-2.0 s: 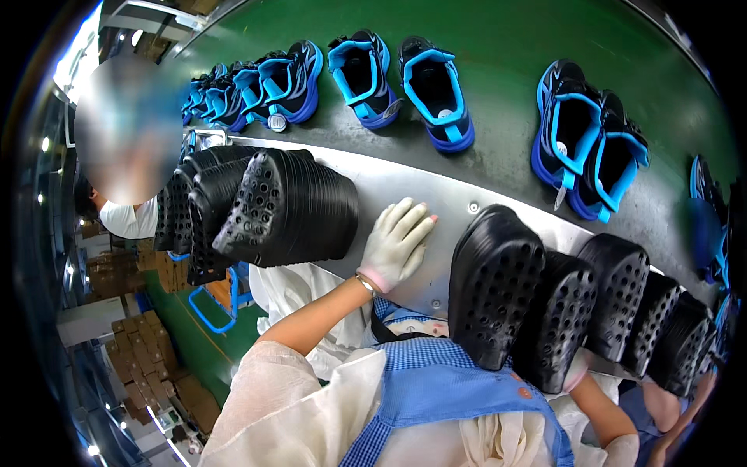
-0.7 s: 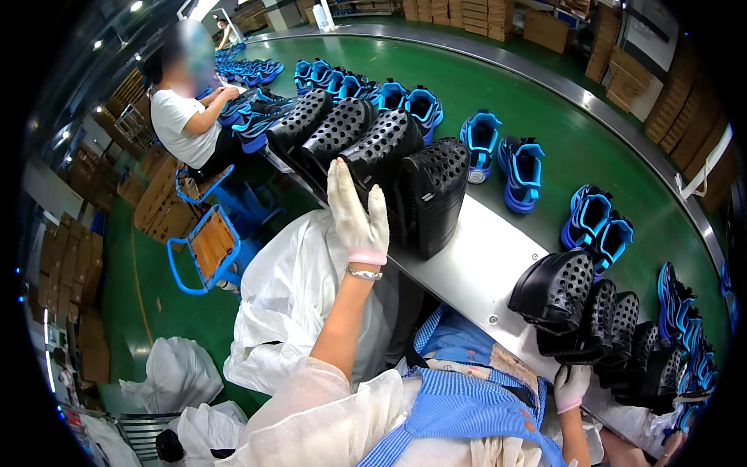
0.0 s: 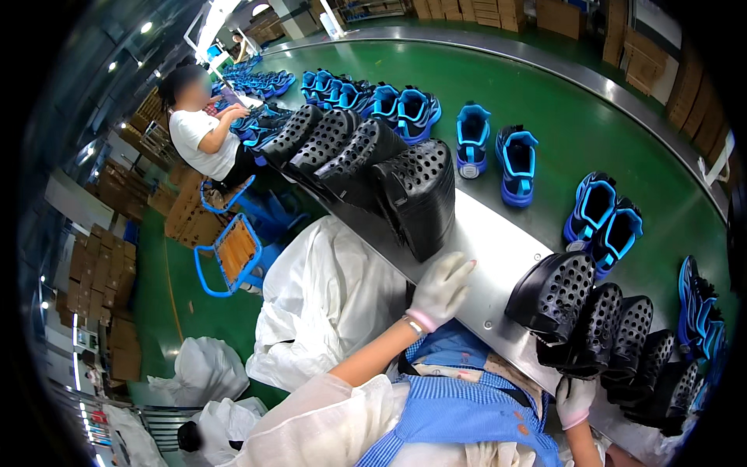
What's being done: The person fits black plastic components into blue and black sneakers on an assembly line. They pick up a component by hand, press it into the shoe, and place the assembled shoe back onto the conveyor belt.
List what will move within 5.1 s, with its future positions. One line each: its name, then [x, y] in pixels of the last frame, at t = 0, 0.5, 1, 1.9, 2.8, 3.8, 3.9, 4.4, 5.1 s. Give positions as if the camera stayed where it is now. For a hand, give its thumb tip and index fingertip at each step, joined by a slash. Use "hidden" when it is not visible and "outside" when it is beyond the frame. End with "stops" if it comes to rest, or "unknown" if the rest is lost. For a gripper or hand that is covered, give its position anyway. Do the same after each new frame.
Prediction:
blue and black sneaker: [517, 165] [517, 165] [517, 165] [504, 154] [492, 145] stops
blue and black sneaker: [591, 210] [591, 210] [591, 210] [591, 210] [593, 203] [583, 179] [583, 179] [583, 179] [568, 194]
black perforated plastic shoe insert: hidden hidden hidden hidden [681, 394] [606, 220] [582, 207] [585, 211] hidden
left hand: [465, 284]/[469, 261] [490, 279]/[494, 269] [490, 269]/[495, 260] [514, 175]/[501, 155] [576, 241]/[573, 225] [584, 188]/[598, 198] [570, 181]/[588, 195] [575, 218]/[572, 216] [578, 249]/[568, 244]
right hand: [566, 382]/[570, 368] [568, 379]/[570, 367] [561, 384]/[566, 369] [568, 394]/[579, 382] unknown

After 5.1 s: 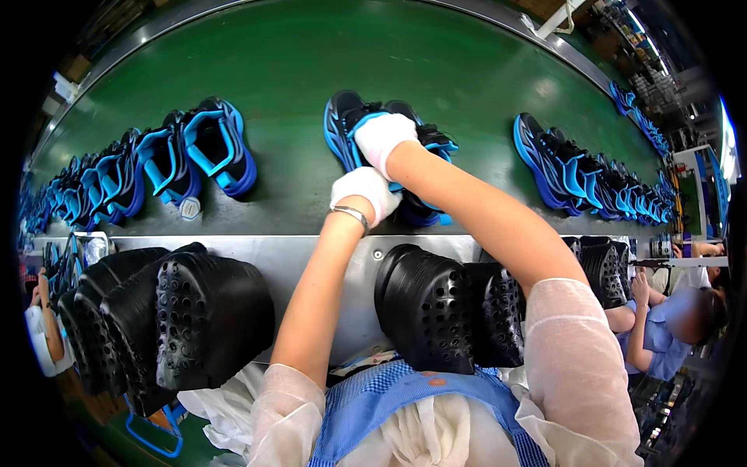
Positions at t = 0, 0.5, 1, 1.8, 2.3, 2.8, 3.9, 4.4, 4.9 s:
blue and black sneaker: [348, 134] [343, 114] [341, 133] [354, 141] [354, 151] stops
blue and black sneaker: [430, 146] [430, 146] [430, 146] [430, 146] [430, 146] [406, 148] [397, 140] [395, 154] [387, 158]
blue and black sneaker: [546, 163] [546, 163] [546, 163] [546, 163] [546, 163] [546, 163] [546, 163] [531, 157] [499, 148]
blue and black sneaker: [580, 173] [580, 173] [580, 173] [580, 173] [580, 173] [580, 173] [580, 173] [584, 179] [539, 168]
black perforated plastic shoe insert: hidden hidden hidden [608, 271] [617, 212] [446, 182] hidden hidden hidden
left hand: [397, 195]/[379, 192] [379, 193]/[366, 181] [362, 182]/[339, 186] [358, 198]/[350, 164] [411, 202]/[408, 173] [432, 208]/[427, 194] [425, 207]/[410, 203] [412, 203]/[394, 196] [408, 206]/[388, 198]
right hand: [367, 140]/[367, 136] [351, 149]/[339, 128] [614, 208]/[614, 197] [617, 292]/[625, 288] [621, 248]/[632, 235] [458, 178]/[465, 161] [405, 149]/[403, 150] [536, 151]/[541, 154] [520, 170]/[524, 168]

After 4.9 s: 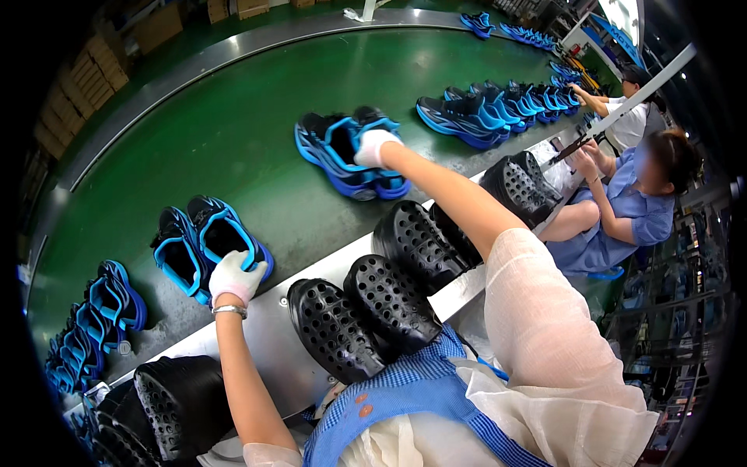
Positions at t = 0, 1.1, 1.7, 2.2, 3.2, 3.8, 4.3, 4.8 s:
blue and black sneaker: [229, 237] [209, 250] stops
blue and black sneaker: [333, 155] [279, 179] [267, 181] [267, 181] [272, 195] [267, 191] [273, 198] [236, 215]
blue and black sneaker: [381, 146] [324, 189] stops
black perforated plastic shoe insert: hidden [530, 185] [325, 194] [291, 215] [283, 192] hidden hidden hidden
left hand: [263, 265]/[248, 268] [311, 225]/[304, 198] [316, 218]/[330, 208] [296, 227]/[316, 217] [321, 224]/[314, 217] [323, 230]/[311, 221] [306, 230]/[287, 236] [266, 241]/[247, 237]
right hand: [357, 163]/[365, 156] [548, 216]/[552, 195] [378, 225]/[377, 188] [324, 231]/[341, 205] [293, 187]/[300, 180] [263, 195]/[267, 188] [546, 158]/[544, 152] [550, 195]/[560, 182]

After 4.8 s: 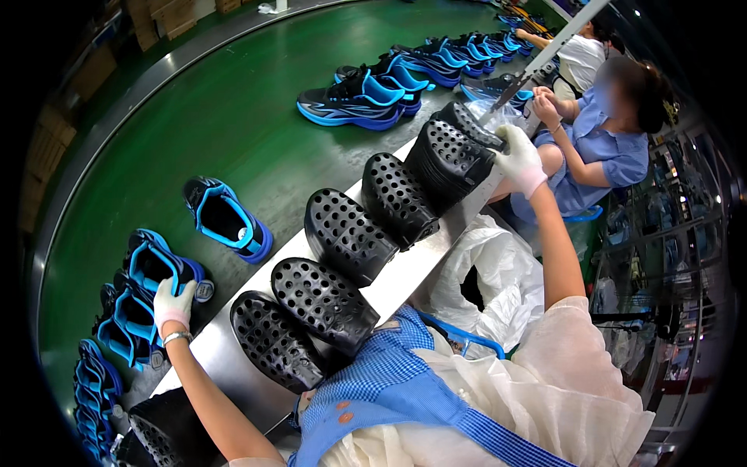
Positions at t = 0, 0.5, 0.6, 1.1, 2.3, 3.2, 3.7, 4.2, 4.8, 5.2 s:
blue and black sneaker: [228, 219] [228, 219] [228, 219] [228, 219] [208, 223] [212, 227] [216, 232] [212, 231] [213, 234] [208, 231]
pair of blue and black sneakers: [358, 97] [358, 97] [358, 97] [358, 97] [358, 97] [358, 97] [358, 97] [358, 97] [337, 118] [271, 164]
black perforated plastic shoe insert: [470, 126] [482, 118] [488, 107] [231, 232] hidden hidden hidden hidden hidden hidden
left hand: [192, 282]/[177, 282] [190, 281]/[172, 273] [187, 288]/[171, 276] [220, 274]/[212, 257] [258, 251]/[254, 253] [229, 253]/[220, 239] [207, 227]/[197, 227] [199, 229]/[189, 229] [195, 242]/[198, 248] [196, 236]/[183, 242]
right hand: [490, 151]/[499, 133] [499, 143]/[510, 130] [504, 132]/[515, 119] [260, 228]/[252, 207] [209, 219]/[215, 215] [262, 216]/[266, 205] [378, 201]/[376, 195] [367, 136]/[374, 136] [357, 117]/[359, 112] [279, 162]/[288, 162]

